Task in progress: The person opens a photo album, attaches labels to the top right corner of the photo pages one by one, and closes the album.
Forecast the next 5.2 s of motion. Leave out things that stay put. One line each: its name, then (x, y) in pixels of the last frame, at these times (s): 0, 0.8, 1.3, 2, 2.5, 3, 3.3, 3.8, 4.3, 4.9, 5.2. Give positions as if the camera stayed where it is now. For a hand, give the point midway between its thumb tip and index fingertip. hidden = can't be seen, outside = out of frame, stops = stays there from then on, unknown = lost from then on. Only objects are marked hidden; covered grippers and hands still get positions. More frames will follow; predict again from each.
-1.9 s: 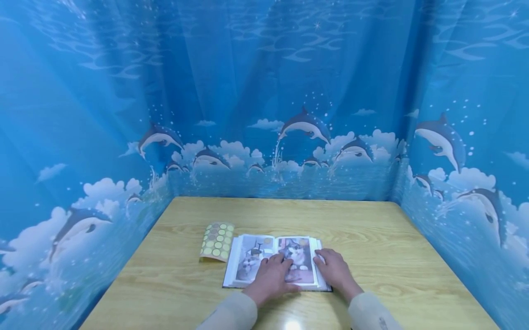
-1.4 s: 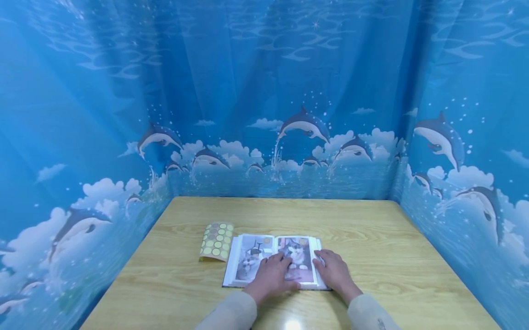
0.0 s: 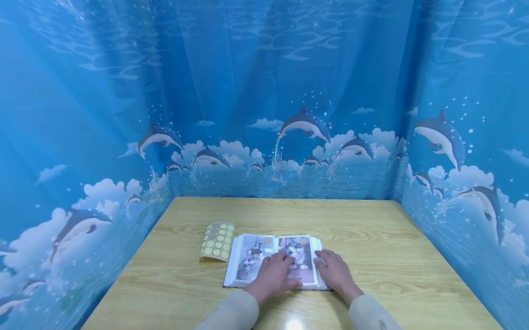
left hand: (298, 272) (297, 271) (298, 277) (299, 274) (293, 265) (283, 261) (272, 258) (265, 262) (256, 264) (242, 272) (238, 276)

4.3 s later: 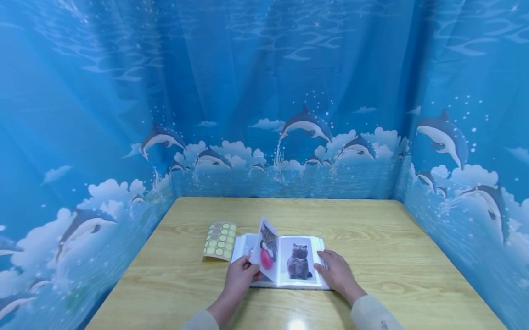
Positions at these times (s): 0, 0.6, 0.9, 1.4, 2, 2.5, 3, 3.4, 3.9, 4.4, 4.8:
sheet of round yellow labels: (220, 241) (220, 241) (220, 241) (220, 241) (220, 241) (220, 241) (220, 241) (221, 240) (221, 240) (219, 240) (218, 230)
left hand: (259, 264) (245, 271) (241, 276) (240, 278) (219, 264) (204, 244) (201, 238) (207, 241) (203, 240) (205, 238) (205, 227)
right hand: (318, 259) (317, 259) (317, 259) (317, 259) (317, 258) (313, 259) (313, 259) (309, 255) (307, 253) stops

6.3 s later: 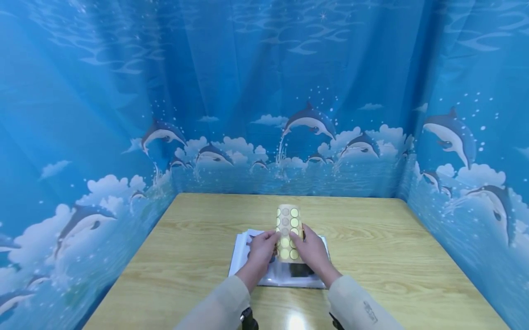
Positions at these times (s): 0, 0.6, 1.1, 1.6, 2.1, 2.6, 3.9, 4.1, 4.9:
left hand: (280, 233) (281, 236) (283, 236) (284, 237) (286, 238) (287, 239) (289, 243) stops
right hand: (293, 230) (292, 231) (286, 237) (286, 239) (287, 240) stops

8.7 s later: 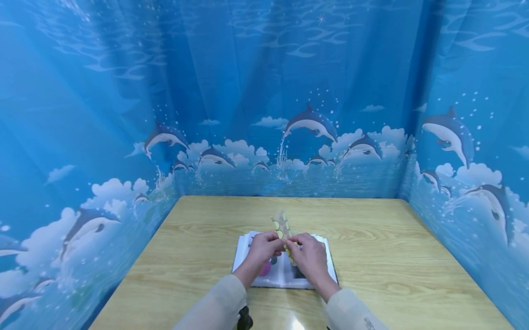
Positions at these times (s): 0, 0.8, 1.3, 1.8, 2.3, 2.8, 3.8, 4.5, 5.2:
sheet of round yellow labels: (286, 237) (287, 238) (286, 238) (278, 236) (255, 235) (230, 236) (213, 242) stops
left hand: (284, 243) (284, 241) (279, 235) (267, 232) (244, 230) (216, 233) (209, 237) (256, 247) (263, 262)
right hand: (287, 241) (291, 241) (292, 241) (292, 241) (294, 242) (297, 243) (299, 245) (296, 245) (291, 237)

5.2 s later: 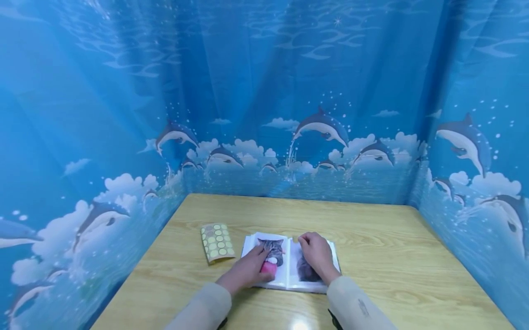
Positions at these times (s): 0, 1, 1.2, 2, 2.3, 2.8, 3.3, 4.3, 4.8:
round yellow label: (296, 239) (287, 236) (285, 236) hidden hidden hidden hidden hidden hidden
right hand: (299, 239) (288, 236) (287, 236) (281, 239) (280, 242) (279, 244) (275, 248) stops

